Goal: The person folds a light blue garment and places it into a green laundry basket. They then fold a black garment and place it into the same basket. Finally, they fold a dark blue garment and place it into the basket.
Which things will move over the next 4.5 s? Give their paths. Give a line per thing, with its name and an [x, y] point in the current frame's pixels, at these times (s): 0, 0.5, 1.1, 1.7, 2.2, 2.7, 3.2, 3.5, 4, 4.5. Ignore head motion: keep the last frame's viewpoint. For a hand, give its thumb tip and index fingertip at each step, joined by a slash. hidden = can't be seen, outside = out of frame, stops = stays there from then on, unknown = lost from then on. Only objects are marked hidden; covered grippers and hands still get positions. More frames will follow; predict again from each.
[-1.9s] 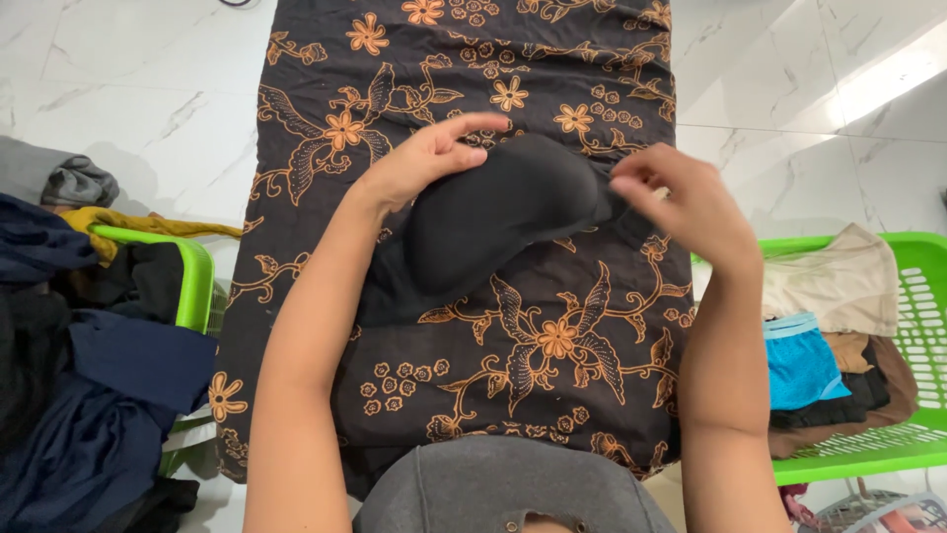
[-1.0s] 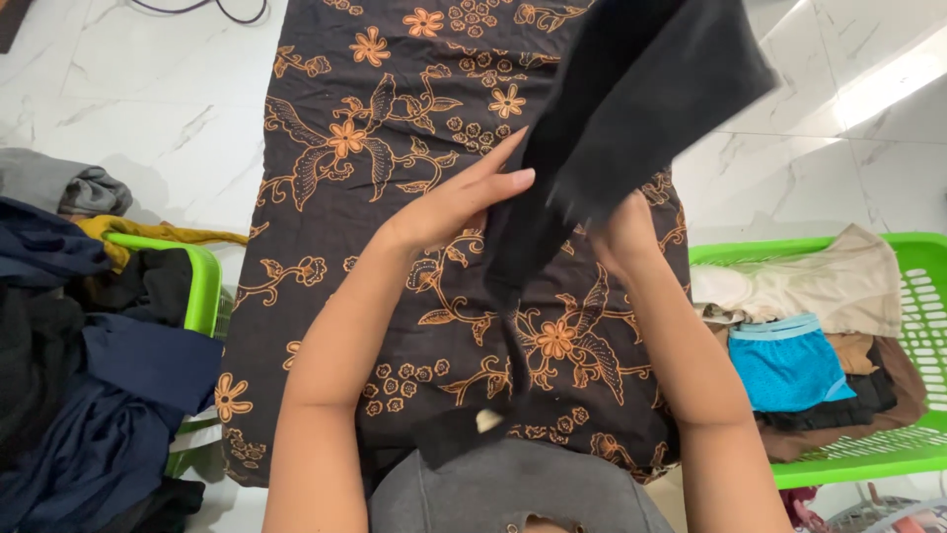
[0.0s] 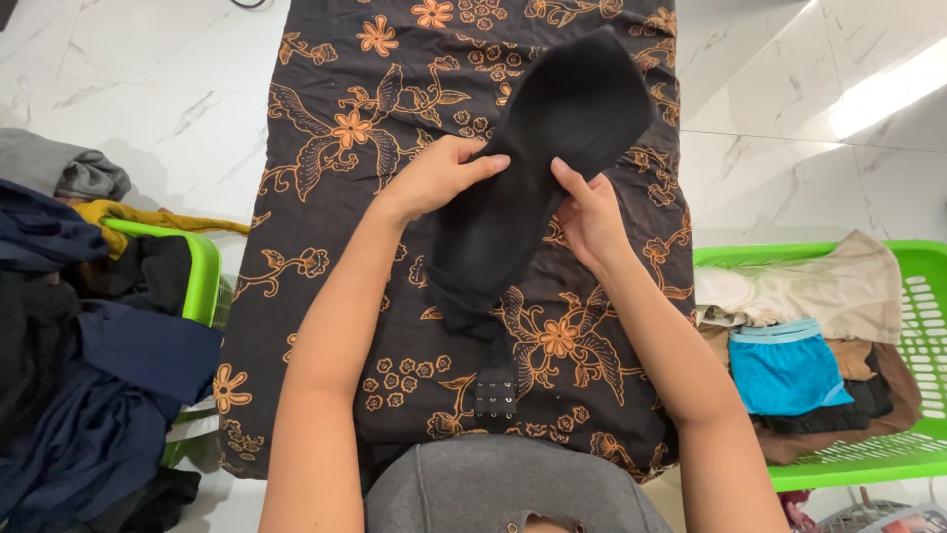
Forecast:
black bra: [530, 175] [519, 189] [529, 185] [485, 194] [486, 172] [480, 174] [472, 99] [484, 215] [467, 222] [466, 225]
left hand: [508, 169]/[510, 171] [506, 187]/[504, 188] [491, 178]/[484, 186] [461, 137]/[462, 153] [462, 126]/[477, 128] [453, 111]/[476, 127] [383, 69]/[392, 55] [423, 256]/[388, 210] [420, 248]/[414, 196] [411, 239]/[413, 188]
right hand: [553, 157]/[548, 144] [563, 153]/[565, 138] [583, 146]/[589, 126] [503, 253]/[499, 205] [497, 240]/[492, 231] [537, 206]/[518, 207] [534, 206]/[546, 219] [583, 200]/[569, 185] [475, 252]/[460, 193] [489, 244]/[452, 218]

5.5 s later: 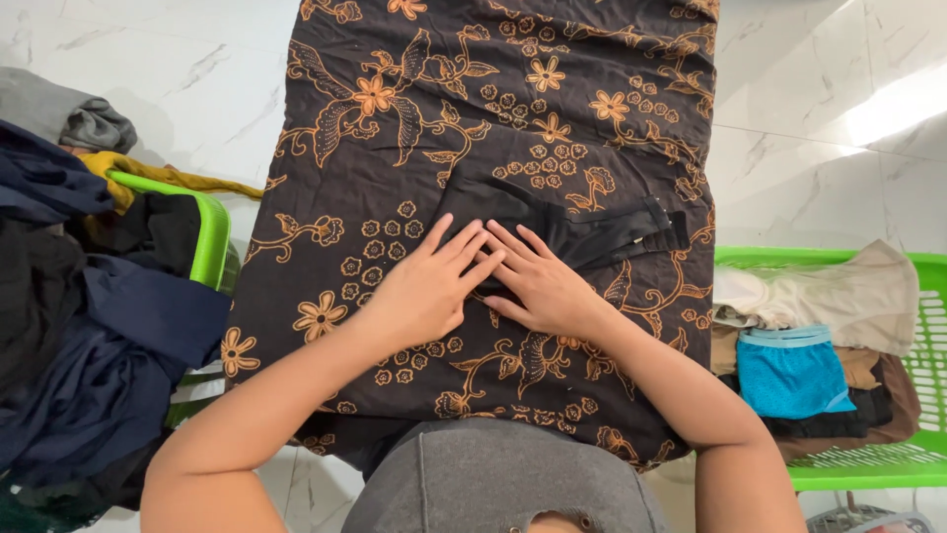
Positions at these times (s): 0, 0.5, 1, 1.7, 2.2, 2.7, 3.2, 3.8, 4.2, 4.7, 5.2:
black bra: [511, 222] [535, 238] [542, 240] [546, 243] [549, 235] [540, 230] [533, 232] [539, 227] [538, 227] [539, 231] [498, 235]
left hand: [458, 299]/[504, 251] [520, 267]/[508, 256] [538, 259]/[550, 237] [543, 264]/[552, 233] [539, 256]/[553, 227] [560, 269]/[564, 227] [558, 269]/[562, 226] [557, 269]/[561, 229] [556, 270]/[560, 229] [557, 270]/[562, 230] [486, 184]/[475, 156]
right hand: [484, 304]/[472, 256] [649, 191]/[669, 203] [666, 208]/[685, 201] [663, 244]/[675, 217] [684, 203]/[702, 185] [568, 227]/[583, 172] [579, 216]/[585, 177] [647, 200]/[678, 192] [645, 211]/[675, 201] [653, 190]/[682, 170] [561, 209]/[578, 197]

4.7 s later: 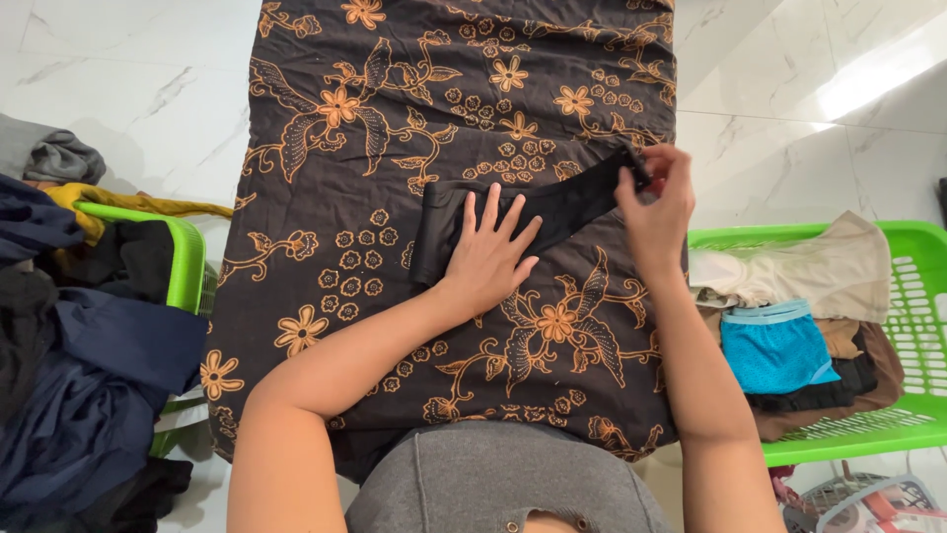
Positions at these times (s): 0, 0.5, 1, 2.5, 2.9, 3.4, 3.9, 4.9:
black bra: [515, 222] [473, 229] [479, 221] [468, 225] [488, 226] [473, 227] stops
left hand: [536, 260]/[538, 220] [456, 180]/[445, 152] [451, 190]/[451, 186] [444, 194]/[449, 169] [516, 189]/[518, 173] [494, 174]/[496, 159] [502, 172]/[512, 154] [517, 187]/[520, 161]
right hand: [622, 173]/[648, 151] [532, 198]/[548, 185] [447, 268]/[444, 237] [514, 206]/[521, 186] [555, 182]/[586, 144] [497, 207]/[521, 144] [558, 175]/[523, 161] [557, 177]/[542, 146]

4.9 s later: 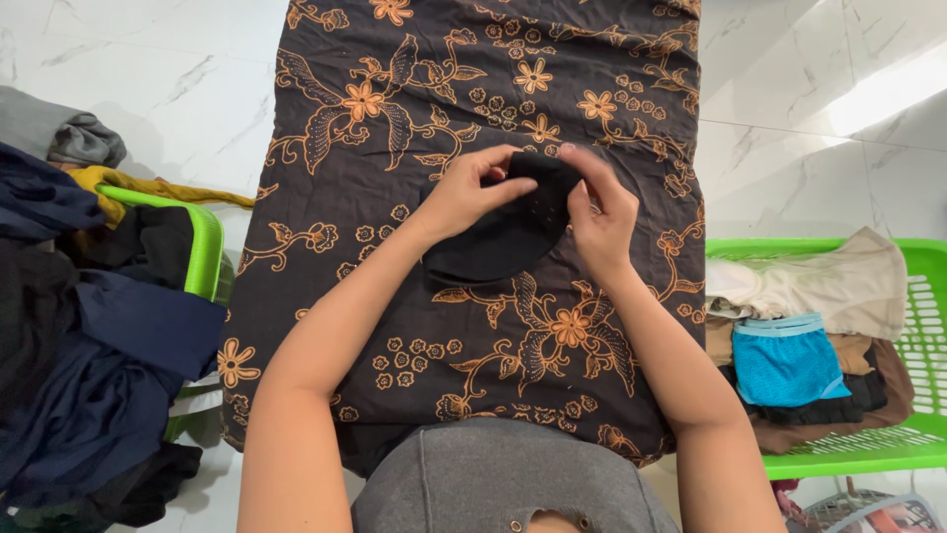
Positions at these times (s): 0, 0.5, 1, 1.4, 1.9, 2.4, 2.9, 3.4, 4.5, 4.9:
black bra: [500, 230] [494, 212] [466, 228] [474, 218] [492, 178] [489, 203] [476, 208] stops
left hand: [537, 189]/[541, 164] [479, 164]/[466, 137] [470, 169]/[472, 179] [461, 191]/[477, 167] [444, 117]/[491, 139] [471, 163]/[458, 146] [509, 183]/[515, 158] [485, 163]/[490, 142] [538, 230]/[544, 217] [544, 223]/[558, 209]
right hand: [579, 181]/[566, 149] [556, 182]/[555, 181] [484, 251]/[469, 223] [456, 286]/[461, 227] [553, 180]/[544, 164] [552, 182]/[556, 158] [504, 209]/[513, 162] [506, 206]/[524, 166] [473, 162]/[448, 174] [538, 99]/[501, 88]

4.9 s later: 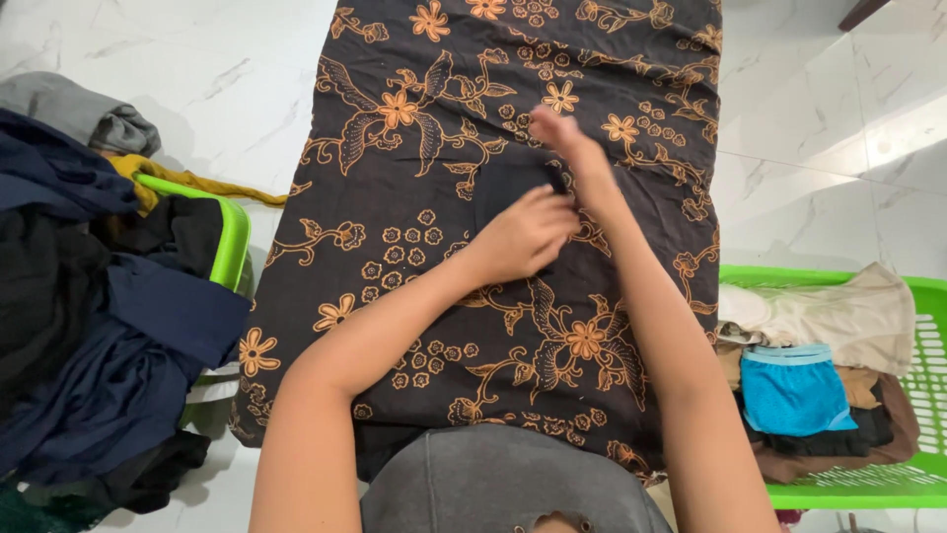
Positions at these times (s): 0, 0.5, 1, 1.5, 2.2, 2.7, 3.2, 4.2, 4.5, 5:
left hand: [567, 238]/[581, 226] [514, 182]/[524, 169] [515, 181]/[520, 167] [533, 191]/[540, 155] [551, 219]/[559, 179] [546, 213]/[545, 176] [544, 215]/[544, 181] [548, 226]/[543, 182] [534, 198]/[541, 176] [529, 185]/[539, 178]
right hand: [570, 120]/[534, 108] [507, 199]/[511, 161] [535, 191]/[520, 168] [541, 185]/[529, 168] [550, 185]/[539, 166] [571, 178]/[555, 153] [543, 186]/[529, 162] [550, 180]/[530, 164] [549, 180]/[530, 166] [541, 182]/[524, 165]

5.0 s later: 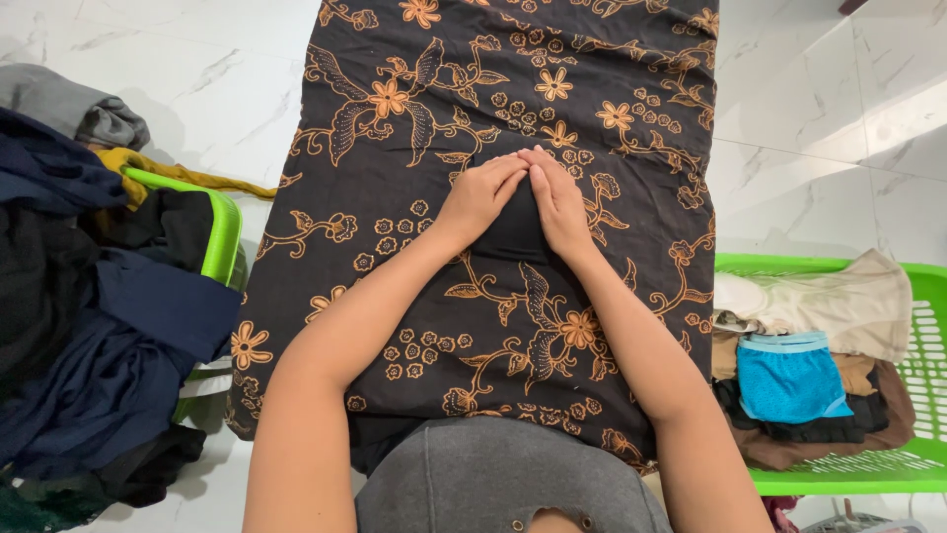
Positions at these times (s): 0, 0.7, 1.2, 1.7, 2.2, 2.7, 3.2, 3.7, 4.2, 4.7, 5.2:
black bra: [516, 207] [516, 207] [516, 207] [516, 207] [516, 207] [516, 207] [528, 207] [535, 204] [637, 186] [886, 339] [804, 384]
left hand: [524, 173]/[533, 165] [505, 163]/[516, 154] [505, 166]/[516, 154] [533, 191]/[525, 158] [537, 205]/[527, 159] [535, 202]/[527, 159] [532, 195]/[526, 156] [534, 196]/[531, 155] [507, 161]/[511, 118] [516, 170]/[521, 159] [515, 171]/[523, 157]
right hand: [535, 169]/[518, 152] [534, 173]/[534, 142] [531, 175]/[513, 154] [540, 168]/[524, 156] [572, 163]/[574, 170] [543, 170]/[556, 184] [548, 166]/[560, 159] [536, 169]/[534, 163] [636, 168]/[643, 142] [915, 352]/[923, 338] [853, 407]/[852, 408]

